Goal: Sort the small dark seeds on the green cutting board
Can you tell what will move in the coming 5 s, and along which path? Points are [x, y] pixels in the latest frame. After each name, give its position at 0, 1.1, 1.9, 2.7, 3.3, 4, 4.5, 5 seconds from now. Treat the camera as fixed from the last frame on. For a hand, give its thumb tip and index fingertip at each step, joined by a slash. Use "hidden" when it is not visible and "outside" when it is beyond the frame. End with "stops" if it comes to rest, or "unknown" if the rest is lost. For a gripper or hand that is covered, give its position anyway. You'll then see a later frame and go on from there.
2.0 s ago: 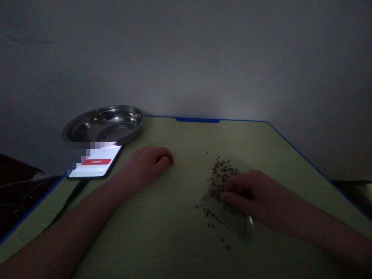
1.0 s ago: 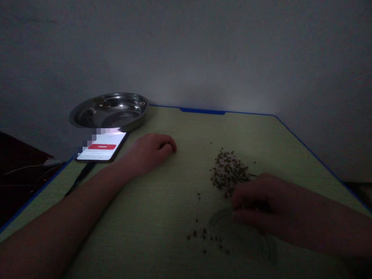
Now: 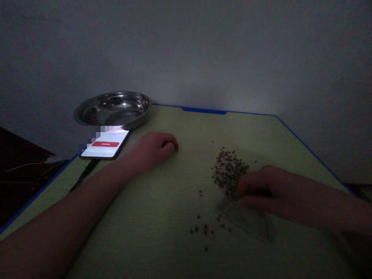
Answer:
clear plastic protractor: [246, 216] [258, 247] [253, 240] [260, 253] [257, 256] [251, 245] [252, 234] [250, 222]
right hand: [238, 205]/[247, 213] [251, 233]/[253, 235] [245, 226]/[255, 231] [250, 239]/[253, 239] [249, 242]/[251, 241] [243, 230]/[251, 235] [242, 221]/[253, 226] [242, 212]/[252, 218]

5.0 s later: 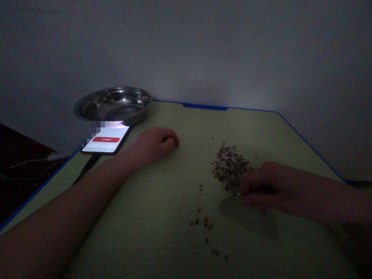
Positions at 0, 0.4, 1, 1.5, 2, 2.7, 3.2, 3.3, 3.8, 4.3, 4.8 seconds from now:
clear plastic protractor: [249, 214] [246, 216] [246, 204] [247, 196] [245, 189] [245, 179] [241, 178] [241, 177] [239, 211] [238, 215] [238, 225]
right hand: [242, 204]/[251, 211] [240, 204]/[248, 210] [237, 193]/[249, 202] [240, 182]/[253, 191] [241, 177]/[252, 187] [243, 172]/[246, 178] [237, 170]/[242, 174] [239, 169]/[241, 174] [228, 198]/[237, 206] [226, 203]/[236, 211] [227, 212]/[236, 219]

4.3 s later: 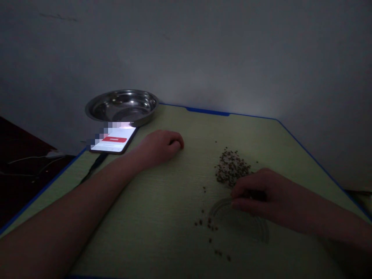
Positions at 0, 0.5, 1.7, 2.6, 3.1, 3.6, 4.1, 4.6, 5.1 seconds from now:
clear plastic protractor: [239, 218] [240, 227] [246, 242] [245, 246] [246, 236] [248, 233] [249, 243] stops
right hand: [229, 206]/[238, 214] [230, 214]/[238, 221] [233, 227]/[237, 232] [235, 231]/[239, 236] [236, 222]/[243, 228] [239, 220]/[243, 222] [240, 228]/[244, 229] [242, 228]/[247, 229] [240, 227]/[244, 228]

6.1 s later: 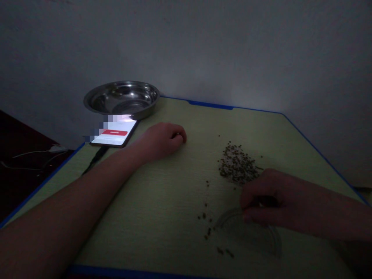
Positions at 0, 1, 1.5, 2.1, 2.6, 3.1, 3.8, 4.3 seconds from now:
clear plastic protractor: [249, 230] [242, 233] [243, 235] [245, 225] [245, 229] [247, 229] stops

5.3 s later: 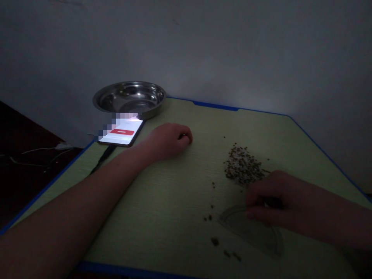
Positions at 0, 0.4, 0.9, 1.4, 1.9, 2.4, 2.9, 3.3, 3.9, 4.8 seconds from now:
clear plastic protractor: [252, 229] [248, 240] [245, 238] [254, 226] [254, 232] [251, 240] [249, 230] [248, 217] [243, 216] [232, 208]
right hand: [243, 216]/[254, 223] [242, 226]/[251, 235] [238, 221]/[247, 230] [246, 211]/[256, 220] [246, 218]/[255, 224] [244, 225]/[251, 231] [241, 214]/[254, 225] [241, 204]/[254, 215] [236, 200]/[251, 211] [230, 192]/[238, 202]

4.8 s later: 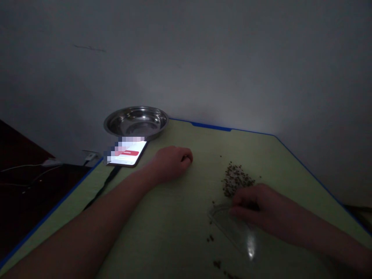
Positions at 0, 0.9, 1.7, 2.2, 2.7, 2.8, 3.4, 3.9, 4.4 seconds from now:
clear plastic protractor: [235, 229] [251, 205] [250, 180] [235, 203] [245, 221] [247, 225] [243, 237] [242, 234] [240, 224]
pile of dark seeds and white grains: [237, 183] [242, 186] [246, 175] [240, 172] stops
right hand: [232, 212]/[240, 222] [249, 190]/[260, 203] [247, 173]/[252, 179] [230, 191]/[238, 198] [236, 209]/[244, 216] [237, 213]/[245, 220] [233, 224]/[243, 231] [232, 222]/[240, 230] [232, 210]/[240, 219]

